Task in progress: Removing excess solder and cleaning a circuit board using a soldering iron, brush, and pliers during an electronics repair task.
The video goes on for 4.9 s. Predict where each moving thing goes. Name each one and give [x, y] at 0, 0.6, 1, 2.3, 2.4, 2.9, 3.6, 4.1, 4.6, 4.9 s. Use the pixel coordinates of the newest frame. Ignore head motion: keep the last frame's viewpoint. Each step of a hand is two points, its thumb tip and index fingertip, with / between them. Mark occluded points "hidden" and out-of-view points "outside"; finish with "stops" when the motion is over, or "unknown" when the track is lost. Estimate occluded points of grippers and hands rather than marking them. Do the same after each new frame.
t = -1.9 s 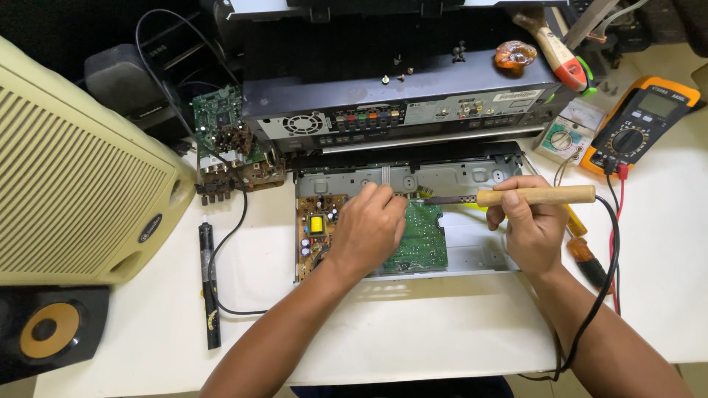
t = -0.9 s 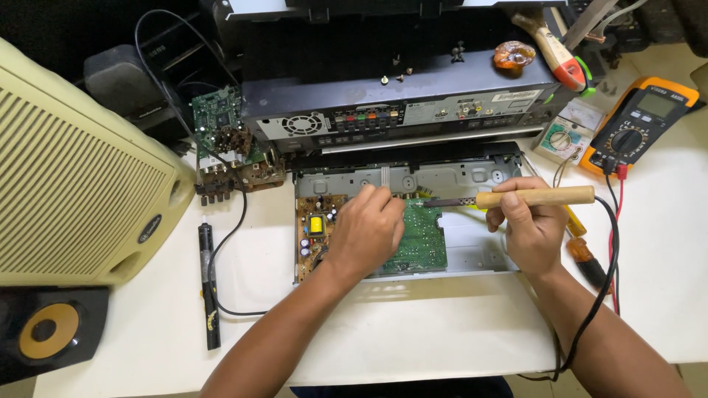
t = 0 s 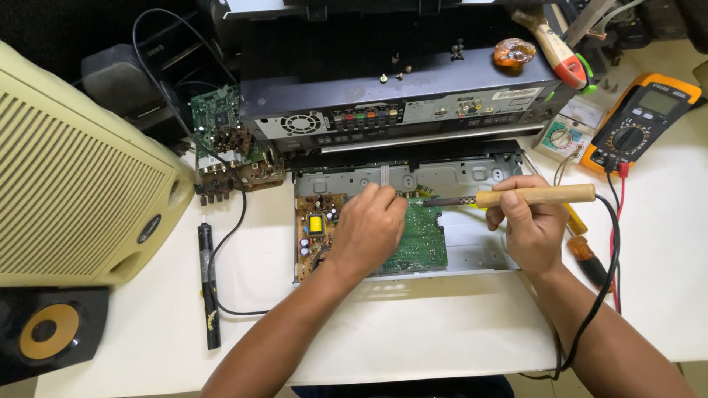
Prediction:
wooden-handled soldering iron: [499, 198] [496, 206] [461, 232] [480, 216] [491, 213] [499, 215] stops
blue solder wire spool: hidden [390, 229] [408, 253] [383, 229] hidden hidden hidden hidden hidden hidden
left hand: [395, 211]/[398, 211] [410, 217]/[404, 220] [441, 257]/[436, 257] [397, 219]/[395, 220] [395, 216]/[396, 218] [394, 215]/[397, 215] stops
right hand: [507, 189]/[495, 188] [505, 221]/[499, 197] [449, 255]/[445, 252] [492, 240]/[471, 208] [515, 232]/[489, 203] [517, 210]/[499, 204] stops

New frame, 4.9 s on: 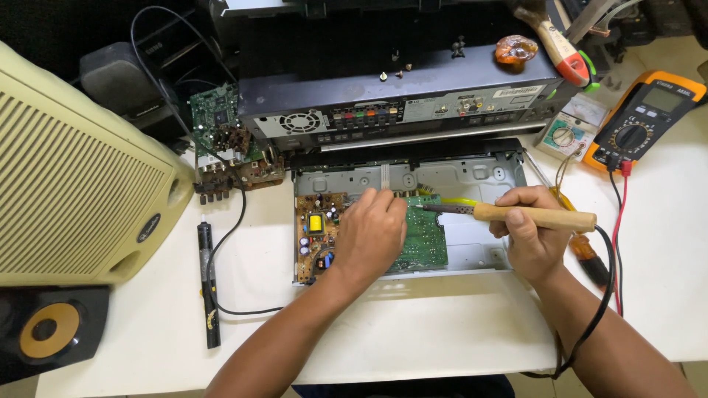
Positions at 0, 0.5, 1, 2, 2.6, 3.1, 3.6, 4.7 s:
wooden-handled soldering iron: [498, 214] [487, 217] [476, 236] [516, 206] [509, 205] stops
left hand: [396, 213]/[398, 210] [429, 254]/[428, 250] [450, 267]/[445, 257] [406, 205]/[400, 208] [401, 203]/[401, 205] stops
right hand: [513, 209]/[499, 205] [475, 253]/[471, 228] [466, 261]/[458, 261] [537, 201]/[523, 195] [525, 199]/[515, 195] stops

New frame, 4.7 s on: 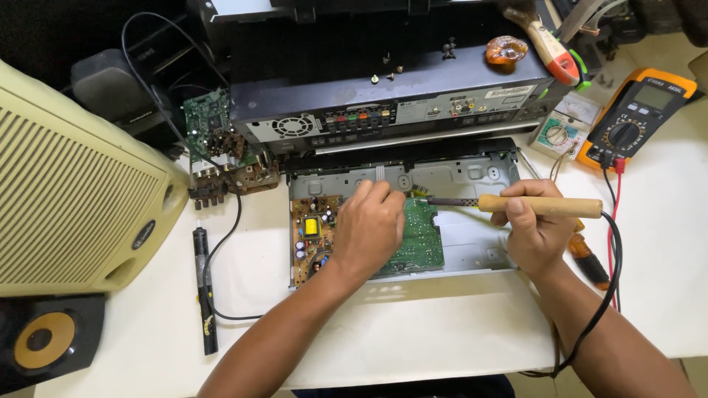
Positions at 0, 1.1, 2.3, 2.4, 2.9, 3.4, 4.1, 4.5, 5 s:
wooden-handled soldering iron: [502, 205] [502, 205] [503, 207] [503, 207] [502, 207] [510, 219] [484, 246] [495, 242] [511, 230]
blue solder wire spool: hidden hidden hidden hidden hidden [400, 242] [409, 265] [405, 261] [387, 248]
left hand: [393, 204]/[400, 206] [400, 204]/[403, 202] [398, 206]/[402, 201] [398, 206]/[403, 202] [404, 205]/[407, 200] [431, 242]/[419, 244] [446, 273]/[436, 268] [438, 266]/[433, 266] [387, 225]/[382, 230]
right hand: [514, 197]/[504, 193] [513, 197]/[504, 194] [516, 200]/[509, 196] [515, 201]/[508, 196] [517, 200]/[507, 196] [521, 269]/[517, 222] [477, 272]/[479, 273] [487, 262]/[490, 271] [515, 265]/[516, 217]

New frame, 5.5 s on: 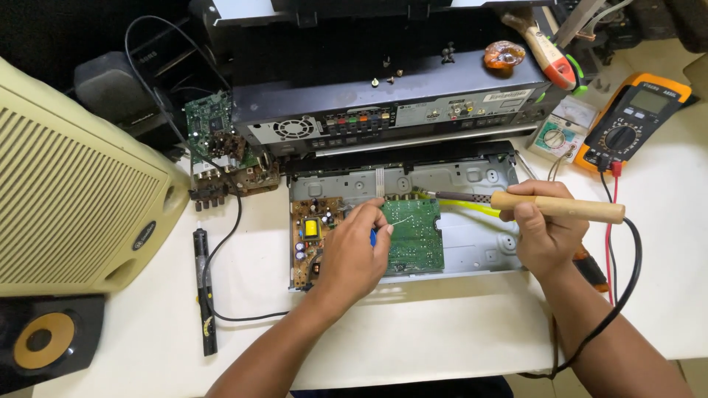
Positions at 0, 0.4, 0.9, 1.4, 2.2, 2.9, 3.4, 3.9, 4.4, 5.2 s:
left hand: [386, 227]/[385, 234] [396, 218]/[391, 217] [400, 211]/[398, 209] [399, 212]/[398, 212] [402, 213]/[399, 212] [400, 212]/[399, 212] [405, 209]/[407, 208] stops
right hand: [527, 202]/[517, 189] [523, 198]/[511, 191] [517, 200]/[508, 194] [514, 199]/[505, 194] stops

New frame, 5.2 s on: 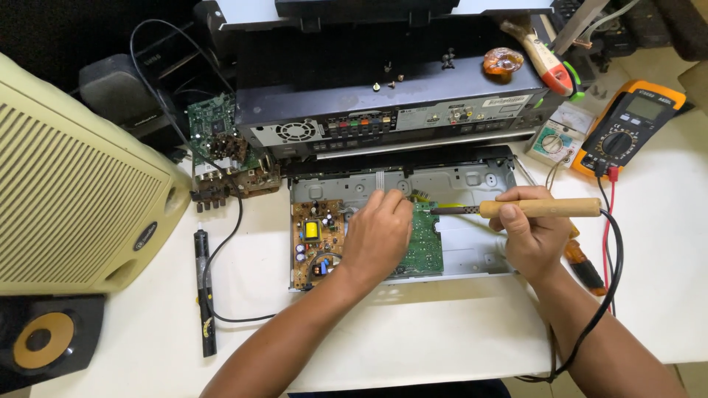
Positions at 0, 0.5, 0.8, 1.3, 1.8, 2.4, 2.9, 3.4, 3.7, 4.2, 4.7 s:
wooden-handled soldering iron: [502, 209] [506, 209] [505, 210] [504, 211] [505, 212] [505, 216] [506, 216] [505, 215] [508, 215] [513, 217] [516, 213]
right hand: [508, 203]/[499, 199] [513, 204]/[503, 198] [513, 203]/[502, 199] [511, 205]/[500, 199] [513, 206]/[501, 201] [510, 212]/[500, 205] [512, 213]/[501, 205] [511, 213]/[500, 205] [516, 213]/[504, 205] [522, 214]/[509, 206] [528, 209]/[513, 203]

